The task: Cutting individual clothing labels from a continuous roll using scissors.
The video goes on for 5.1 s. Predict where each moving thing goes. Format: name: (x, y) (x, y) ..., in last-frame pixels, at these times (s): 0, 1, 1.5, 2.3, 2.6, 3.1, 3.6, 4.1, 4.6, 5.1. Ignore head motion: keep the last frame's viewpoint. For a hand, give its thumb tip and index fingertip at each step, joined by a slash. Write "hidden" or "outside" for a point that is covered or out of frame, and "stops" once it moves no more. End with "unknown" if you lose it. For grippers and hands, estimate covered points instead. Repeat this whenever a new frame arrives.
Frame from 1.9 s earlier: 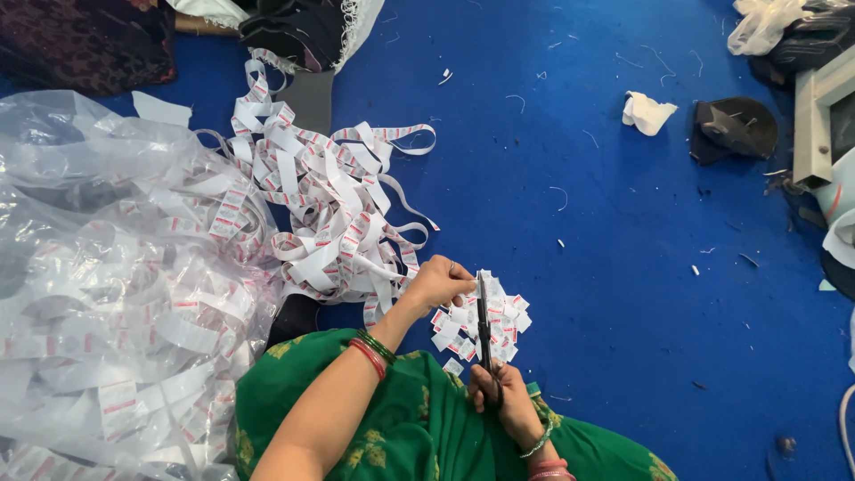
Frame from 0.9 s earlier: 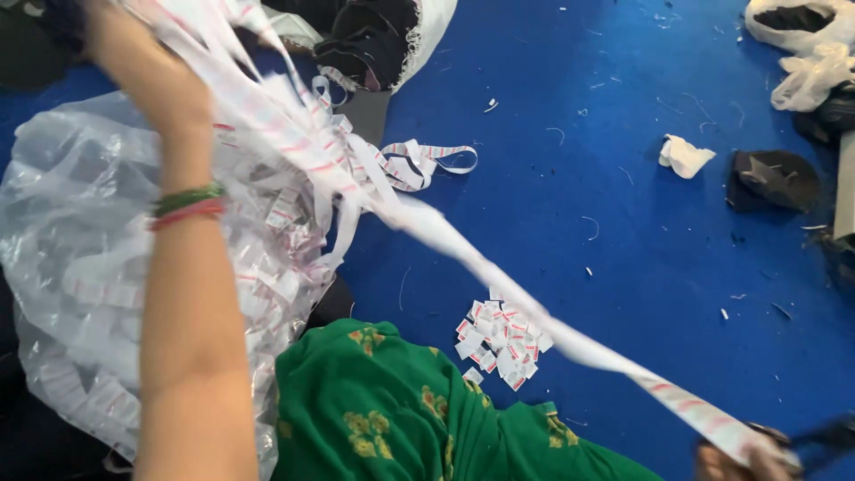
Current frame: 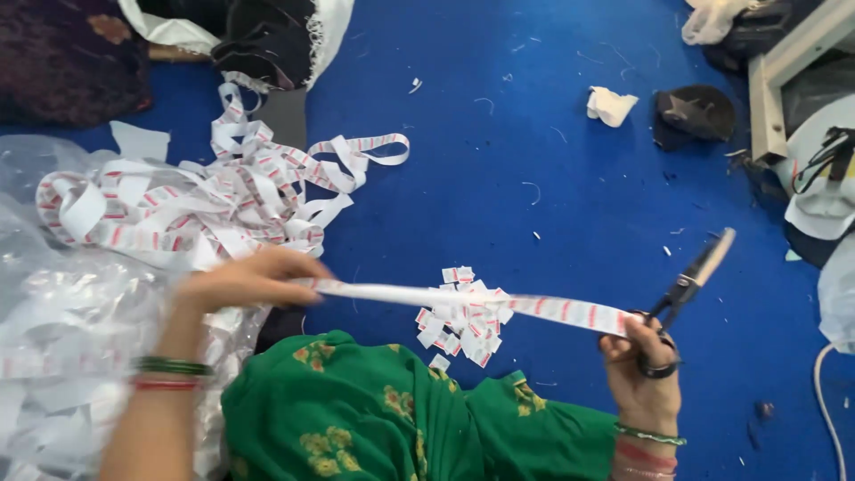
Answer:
black scissors: (679, 297) (493, 335) (473, 333) (512, 323) (477, 334) (479, 331) (532, 316) (478, 332) (521, 315) (487, 336)
long white label strip with red print: (254, 214) (235, 234) (231, 225) (229, 235) (233, 229) (233, 233) (240, 233) (245, 232) (240, 224) (247, 228)
left hand: (315, 302)/(327, 288) (454, 272)/(456, 274) (459, 280)/(456, 283) (451, 278)/(457, 274) (459, 281)/(458, 281) (458, 284)/(455, 282) (466, 298)/(465, 291) (460, 288)/(460, 290) (481, 335)/(479, 339) (458, 284)/(461, 282)
right hand: (636, 321)/(636, 323) (509, 349)/(480, 365) (469, 367)/(462, 379) (518, 338)/(491, 353) (478, 362)/(463, 372) (471, 363)/(472, 375) (521, 336)/(508, 345) (477, 363)/(467, 378) (500, 340)/(495, 348) (494, 356)/(471, 372)

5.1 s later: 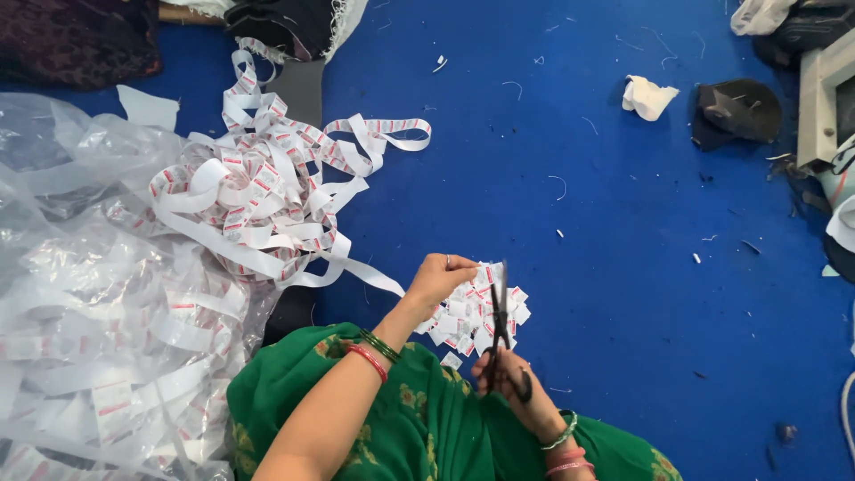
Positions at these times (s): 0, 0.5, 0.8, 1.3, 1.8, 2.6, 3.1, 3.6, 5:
black scissors: (501, 327) (493, 327) (545, 311) (496, 328) (491, 326) (496, 328) (490, 328) (544, 309) (560, 314)
left hand: (475, 272)/(478, 270) (475, 276)/(477, 271) (505, 337)/(503, 338) (476, 272)/(475, 271) (478, 274)/(476, 275) (477, 275)/(475, 274) (479, 281)/(476, 281) (501, 327)/(505, 325) (486, 311)/(491, 312)
right hand: (507, 348)/(482, 362) (487, 360)/(485, 374) (519, 338)/(515, 345) (505, 350)/(480, 365) (484, 362)/(483, 378) (503, 351)/(480, 365) (486, 360)/(478, 376) (514, 337)/(510, 343) (530, 336)/(524, 341)

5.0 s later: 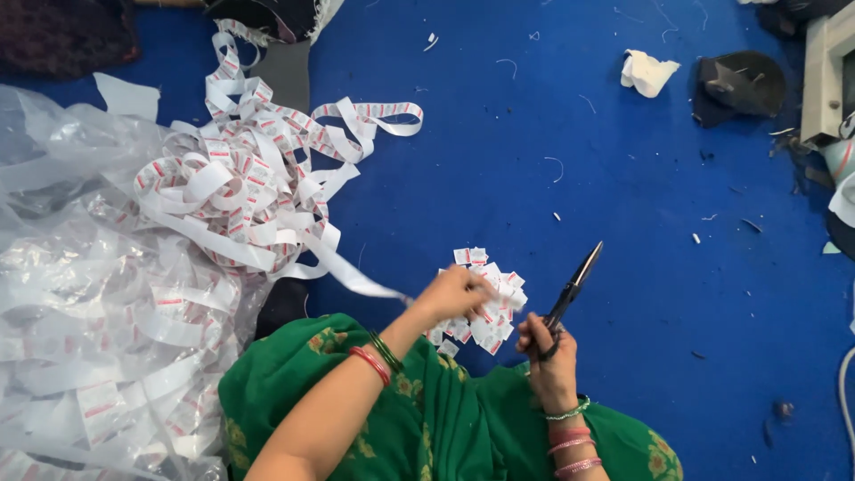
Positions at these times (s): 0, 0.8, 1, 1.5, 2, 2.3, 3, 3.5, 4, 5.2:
black scissors: (565, 298) (494, 315) (521, 305) (506, 310) (493, 316) (540, 298) (490, 311) (489, 312) (554, 296) (547, 296)
left hand: (490, 296)/(495, 296) (477, 264)/(476, 266) (498, 302)/(500, 303) (469, 254)/(471, 253) (474, 263)/(473, 264) (502, 320)/(504, 322) (470, 257)/(474, 254) (471, 259)/(475, 256) (494, 307)/(495, 308) (487, 315)/(493, 314)
right hand: (535, 320)/(528, 325) (487, 347)/(486, 359) (503, 332)/(497, 343) (521, 328)/(486, 344) (489, 348)/(487, 363) (514, 329)/(509, 334) (495, 337)/(476, 354) (485, 346)/(479, 362) (521, 320)/(515, 324) (518, 323)/(515, 328)

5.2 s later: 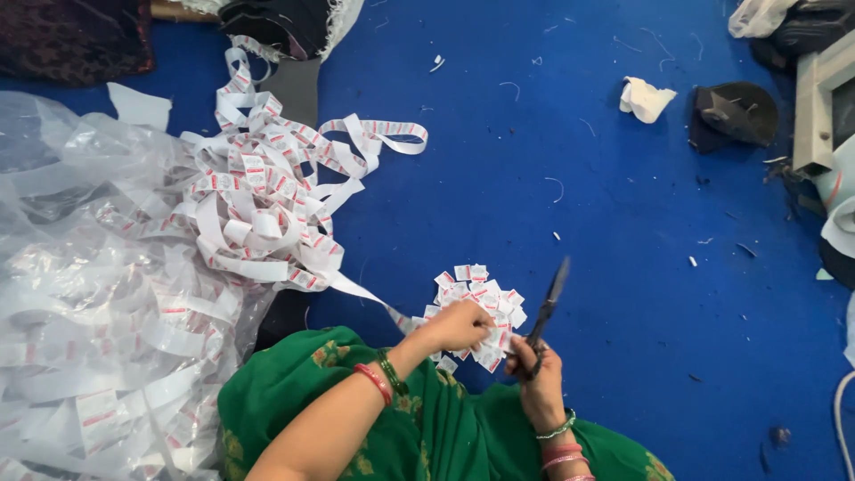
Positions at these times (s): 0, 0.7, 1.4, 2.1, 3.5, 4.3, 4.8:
black scissors: (545, 314) (485, 329) (549, 312) (485, 327) (480, 326) (541, 316) (484, 328)
left hand: (486, 331)/(492, 331) (467, 285)/(467, 289) (485, 301)/(487, 303) (472, 278)/(472, 280) (465, 278)/(464, 279) (463, 287)/(468, 282) (465, 282)/(470, 276)
right hand: (516, 341)/(513, 345) (485, 357)/(473, 374) (532, 331)/(518, 340) (483, 359)/(475, 375) (477, 358)/(470, 376) (534, 332)/(514, 344) (489, 354)/(472, 370)

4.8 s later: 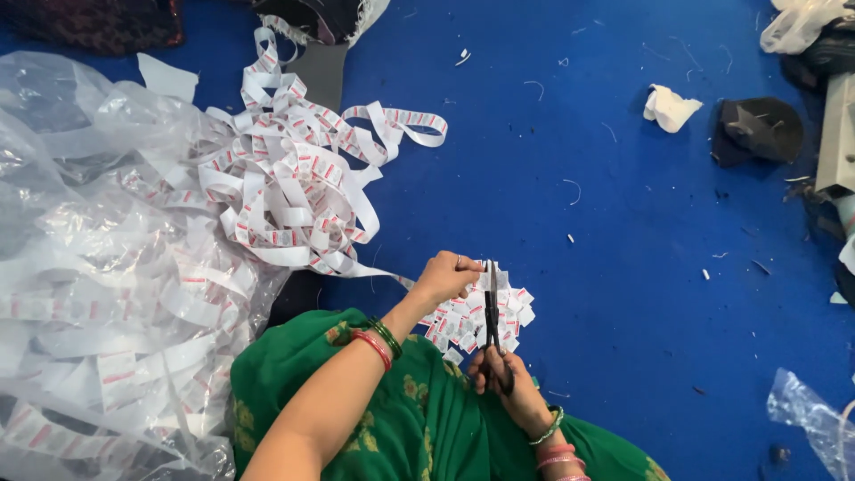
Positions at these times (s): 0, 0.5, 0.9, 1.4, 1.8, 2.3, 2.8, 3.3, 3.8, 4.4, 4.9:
black scissors: (492, 322) (495, 321) (556, 312) (493, 322) (491, 325) (547, 313) (488, 326) (488, 324) (552, 314) (490, 325) (549, 310)
left hand: (476, 275)/(481, 269) (477, 273)/(484, 267) (492, 328)/(496, 323) (477, 276)/(478, 273) (474, 280)/(479, 275) (495, 329)/(498, 327) (473, 269)/(472, 269) (474, 273)/(474, 272) (479, 296)/(483, 298) (475, 277)/(475, 277) (498, 336)/(500, 332)
right hand: (494, 348)/(476, 362) (487, 351)/(482, 366) (523, 336)/(521, 339) (497, 348)/(477, 364) (485, 355)/(476, 369) (516, 338)/(513, 343) (495, 348)/(472, 366) (481, 355)/(475, 371) (530, 334)/(519, 340) (487, 353)/(476, 368) (521, 335)/(516, 340)

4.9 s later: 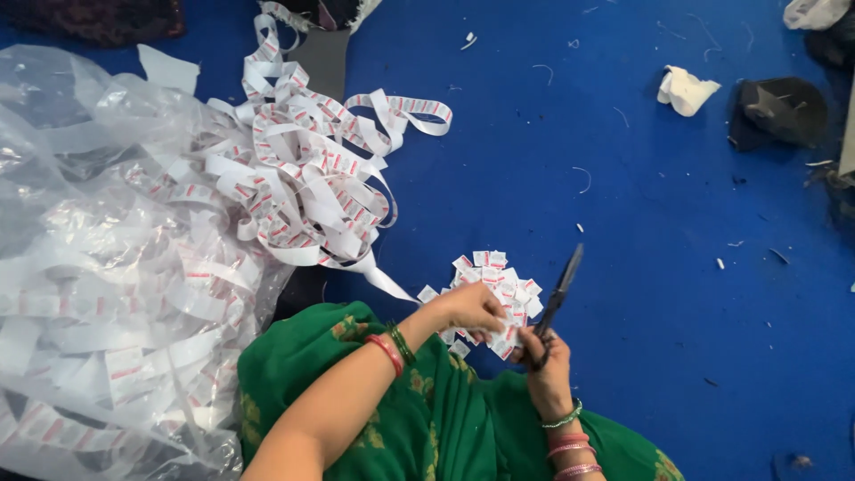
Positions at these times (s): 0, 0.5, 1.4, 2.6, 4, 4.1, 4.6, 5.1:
black scissors: (554, 303) (501, 322) (512, 314) (500, 318) (520, 306) (542, 297) (515, 310) (505, 312)
long white label strip with red print: (305, 183) (308, 184) (314, 182) (310, 182) (313, 186) (318, 177) (332, 178) (328, 182)
left hand: (502, 329)/(505, 326) (486, 267)/(487, 265) (493, 272)/(494, 273) (487, 264)/(489, 260) (497, 311)/(498, 306) (505, 319)/(507, 320) (488, 259)/(488, 259) (492, 266)/(491, 265)
right hand: (525, 329)/(521, 333) (506, 342)/(481, 358) (501, 339)/(495, 353) (492, 347)/(488, 363) (504, 331)/(499, 345) (518, 324)/(514, 334) (527, 331)/(498, 347) (500, 345)/(497, 361)

